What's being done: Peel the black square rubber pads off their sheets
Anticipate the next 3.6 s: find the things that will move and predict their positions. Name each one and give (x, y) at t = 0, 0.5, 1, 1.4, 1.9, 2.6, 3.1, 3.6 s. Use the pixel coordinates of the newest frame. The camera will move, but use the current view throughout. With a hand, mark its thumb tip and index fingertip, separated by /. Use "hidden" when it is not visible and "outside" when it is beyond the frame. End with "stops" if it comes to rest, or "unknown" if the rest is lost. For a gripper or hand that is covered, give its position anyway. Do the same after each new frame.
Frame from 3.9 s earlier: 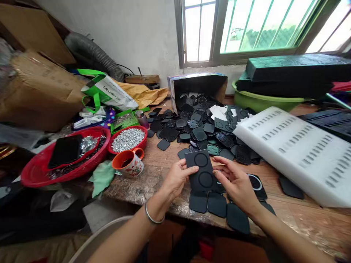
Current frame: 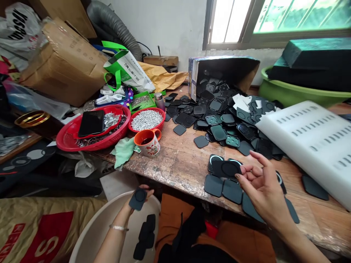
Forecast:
black square rubber pad with ring: (226, 169) (247, 165) (244, 167) (238, 181) (235, 186) (233, 187) stops
black square rubber pad with ring: (138, 199) (210, 193) (192, 174) (189, 188) (192, 193) (193, 191) (193, 192) (193, 195)
black hinged folding charger: (214, 177) (218, 173) (208, 169) (220, 192) (222, 200) stops
left hand: (154, 191)/(148, 189) (220, 181)/(214, 165) (210, 171)/(207, 155) (224, 189)/(228, 180) (228, 195)/(232, 185) (227, 193)/(233, 186) (228, 193)/(233, 187) (227, 188)/(229, 183)
right hand: (239, 174)/(246, 156) (261, 169)/(262, 165) (255, 164)/(254, 167) (245, 172)/(248, 177) (240, 176)/(241, 181) (238, 176)/(240, 180) (237, 175)/(241, 181) (238, 177)/(243, 183)

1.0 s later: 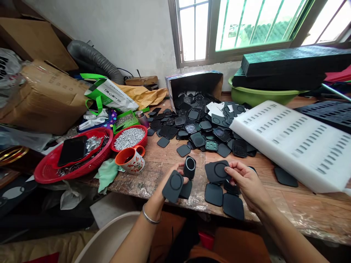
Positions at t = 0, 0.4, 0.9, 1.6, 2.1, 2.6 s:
black square rubber pad with ring: (217, 172) (211, 186) (209, 192) stops
black square rubber pad with ring: (173, 186) (165, 201) (170, 206) (171, 204) (171, 204) (173, 208)
black hinged folding charger: (188, 179) (192, 200) (196, 208) stops
left hand: (190, 180)/(188, 165) (197, 196)/(203, 186) (201, 202)/(208, 191) (200, 200)/(209, 192) (201, 200)/(209, 193) (202, 195)/(207, 189)
right hand: (225, 167)/(227, 170) (215, 177)/(219, 181) (211, 181)/(215, 185) (211, 181)/(215, 185) (210, 181)/(215, 185) (211, 182)/(217, 187)

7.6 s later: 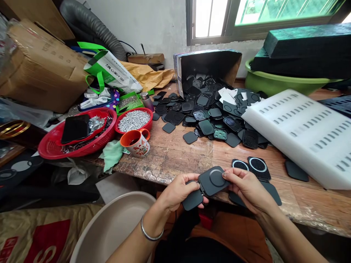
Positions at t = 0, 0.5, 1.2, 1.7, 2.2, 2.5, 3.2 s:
black square rubber pad with ring: (214, 180) (213, 180) (212, 180) (211, 178) (211, 178) (211, 178) (208, 177)
right hand: (221, 172)/(222, 177) (221, 172)/(225, 178) (220, 172)/(223, 176) (221, 172)/(223, 178) (222, 171)/(224, 177) (221, 170)/(224, 178) (217, 171)/(228, 170)

